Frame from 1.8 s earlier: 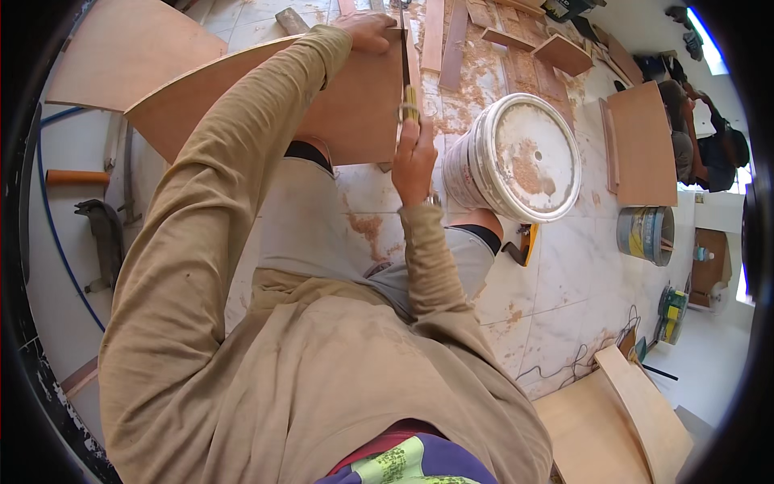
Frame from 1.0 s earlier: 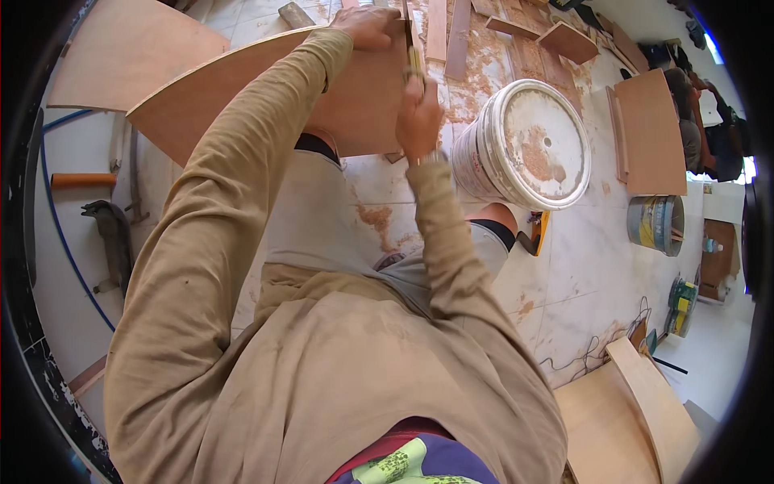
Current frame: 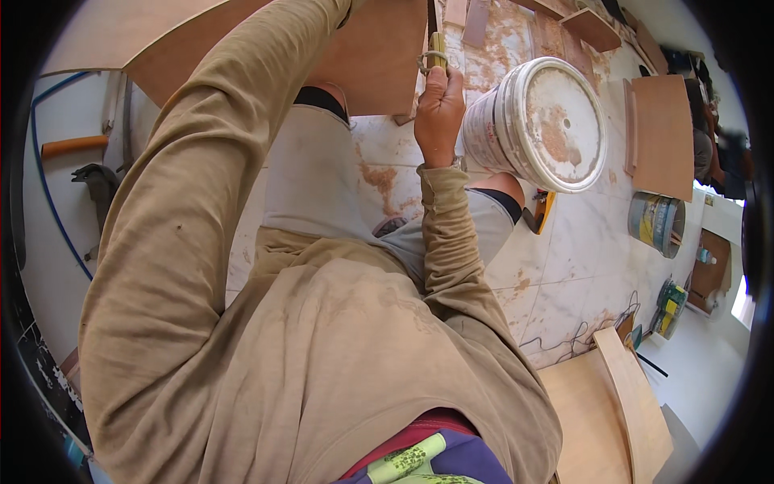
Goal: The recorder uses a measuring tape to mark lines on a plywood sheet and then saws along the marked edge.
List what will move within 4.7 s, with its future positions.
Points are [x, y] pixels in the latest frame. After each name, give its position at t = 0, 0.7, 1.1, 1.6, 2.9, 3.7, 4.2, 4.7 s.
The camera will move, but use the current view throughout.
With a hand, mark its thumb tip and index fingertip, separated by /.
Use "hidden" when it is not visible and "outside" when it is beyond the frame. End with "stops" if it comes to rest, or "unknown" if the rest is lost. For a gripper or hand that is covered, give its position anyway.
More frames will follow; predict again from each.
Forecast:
hand saw with yellow handle: [437, 36] outside [428, 8] [429, 16] outside [428, 50] [427, 82] [432, 94]
plywood sheet: [296, 51] [286, 47] [287, 45] [291, 43] [281, 51] stops
left hand: outside [401, 0]/outside stops
right hand: [434, 72]/[437, 66] [431, 7]/[432, 11] [431, 39]/[430, 39] [431, 46]/[430, 44] [431, 18]/[432, 19] [431, 77]/[429, 75] [432, 104]/[428, 104] [434, 114]/[427, 114]

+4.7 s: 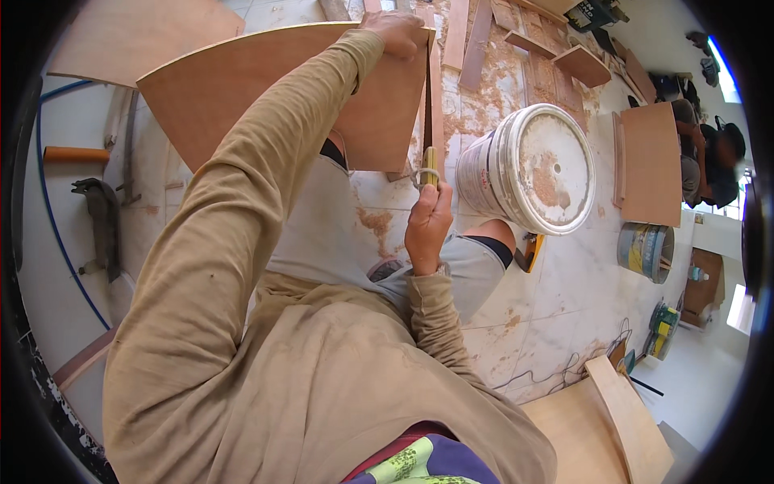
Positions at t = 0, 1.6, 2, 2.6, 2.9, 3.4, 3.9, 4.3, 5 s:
hand saw with yellow handle: [431, 145] hidden hidden [434, 86] [434, 121] [428, 115] [431, 71] [426, 48] [422, 144]
plywood sheet: [290, 94] [310, 118] [316, 139] [305, 103] [289, 93] [296, 95] [296, 99] [300, 95] [299, 92]
left hand: [406, 52]/[419, 21] [404, 56]/[413, 36] [406, 75]/[417, 49] [402, 67]/[412, 29] [402, 60]/[414, 23] [402, 49]/[414, 25] [396, 47]/[417, 18] [391, 45]/[411, 15] [394, 43]/[409, 16]
right hand: [433, 166]/[425, 164] [435, 84]/[434, 76] [428, 113]/[425, 102] [429, 124]/[435, 107] [435, 153]/[434, 142] [430, 131]/[430, 120] [427, 124]/[425, 115] [428, 87]/[425, 84] [422, 162]/[419, 152]

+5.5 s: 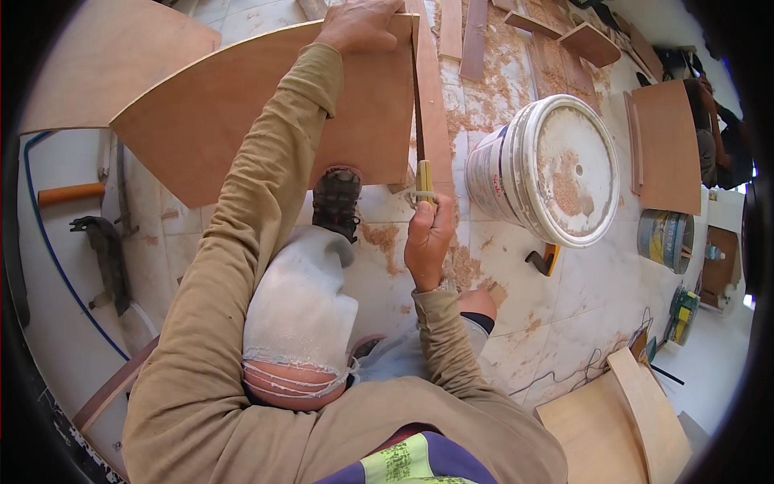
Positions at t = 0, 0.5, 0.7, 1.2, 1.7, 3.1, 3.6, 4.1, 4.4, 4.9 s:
hand saw with yellow handle: [423, 157] [422, 165] [415, 23] [417, 24] [420, 39] [423, 75] [423, 78] [416, 55] [433, 180] [425, 145]
plywood sheet: [276, 106] [275, 107] [271, 111] [274, 110] [276, 108] [273, 109] [279, 107] [277, 124] [254, 127] [262, 124]
right hand: [426, 178]/[422, 167] [425, 188]/[424, 168] [421, 68]/[422, 65] [420, 74]/[418, 72] [421, 89]/[417, 87] [429, 110]/[420, 109] [425, 118]/[419, 116] [418, 72]/[416, 68] [442, 209]/[435, 202] [431, 176]/[424, 174]

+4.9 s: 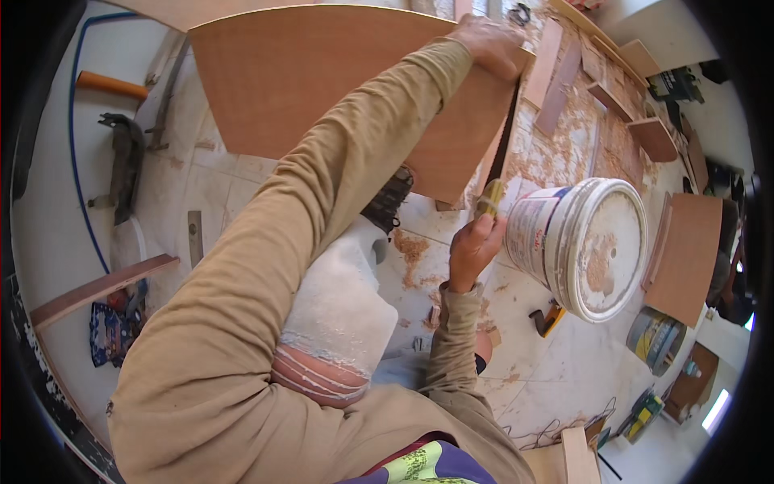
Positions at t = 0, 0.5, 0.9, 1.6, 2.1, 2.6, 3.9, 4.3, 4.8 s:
hand saw with yellow handle: [495, 179] [501, 180] [541, 84] [496, 209] [497, 212] [506, 204] [547, 95] [526, 143] [509, 204]
plywood sheet: [345, 94] [367, 87] [367, 87] [368, 85] [369, 83] [374, 84] [367, 86] [366, 87] [378, 83]
right hand: [490, 210]/[483, 205] [483, 213]/[480, 201] [514, 120]/[511, 117] [483, 226]/[476, 214] [486, 222]/[481, 209] [487, 230]/[482, 218] [523, 113]/[517, 110] [500, 169]/[500, 160] [489, 215]/[485, 204]

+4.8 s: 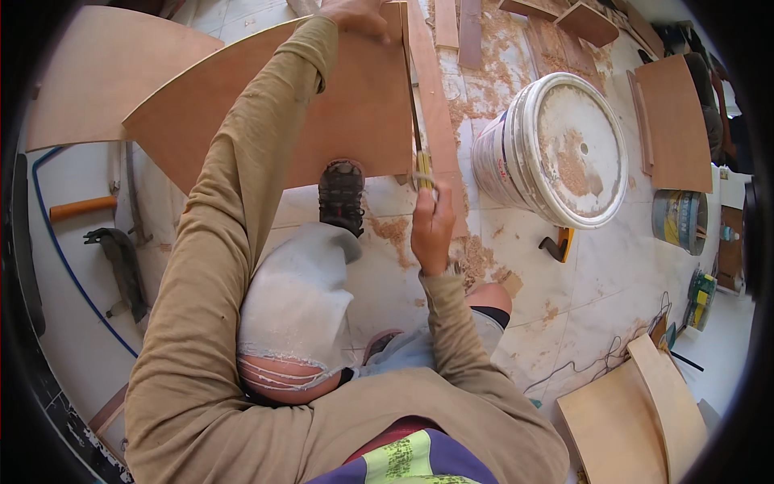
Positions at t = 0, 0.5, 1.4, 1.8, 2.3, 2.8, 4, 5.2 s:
hand saw with yellow handle: [421, 150] [422, 135] [398, 98] [401, 62] [411, 97] [411, 97] [420, 169] [407, 52]
plywood sheet: [284, 103] [290, 101] [281, 124] [281, 127] [281, 131] [283, 143] [288, 120] [286, 122]
left hand: [377, 28]/[381, 2] [377, 39]/[375, 7] [387, 34]/[389, 14] [387, 29]/[389, 12] [390, 21]/[409, 1] [408, 43]/[424, 21] [395, 43]/[389, 8] [393, 43]/[390, 26]
right hand: [426, 169]/[422, 161] [416, 168]/[419, 157] [420, 111]/[415, 113] [421, 68]/[416, 74] [407, 155]/[424, 135] [400, 190]/[408, 168] [427, 205]/[427, 185] [419, 77]/[421, 73]

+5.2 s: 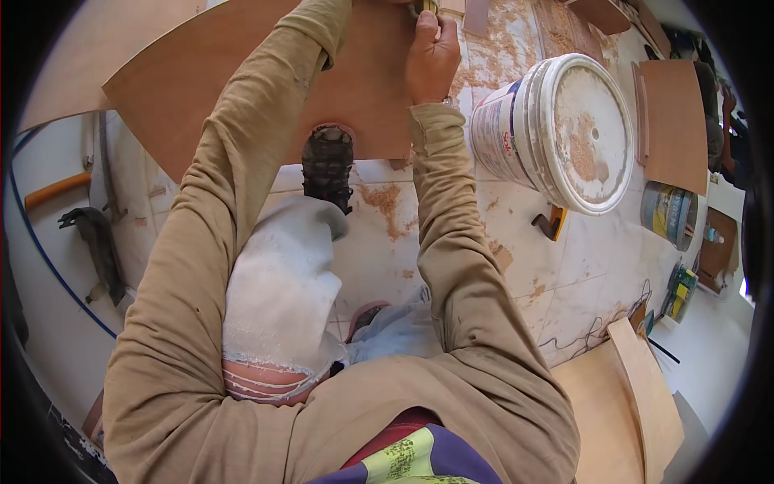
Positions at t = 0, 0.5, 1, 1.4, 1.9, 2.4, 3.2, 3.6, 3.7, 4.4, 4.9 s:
hand saw with yellow handle: [428, 6] [426, 16] [429, 1] [430, 30] [428, 10] [425, 156] [430, 16] [432, 10] [430, 38] [425, 136] [426, 100]
right hand: [430, 37]/[431, 33] [430, 54]/[425, 51] [428, 47]/[425, 46] [426, 73]/[424, 67] [428, 49]/[422, 51] [425, 172]/[422, 156] [429, 57]/[426, 57] [430, 61]/[425, 59] [427, 82]/[424, 76] [425, 148]/[423, 139] [425, 127]/[423, 120]

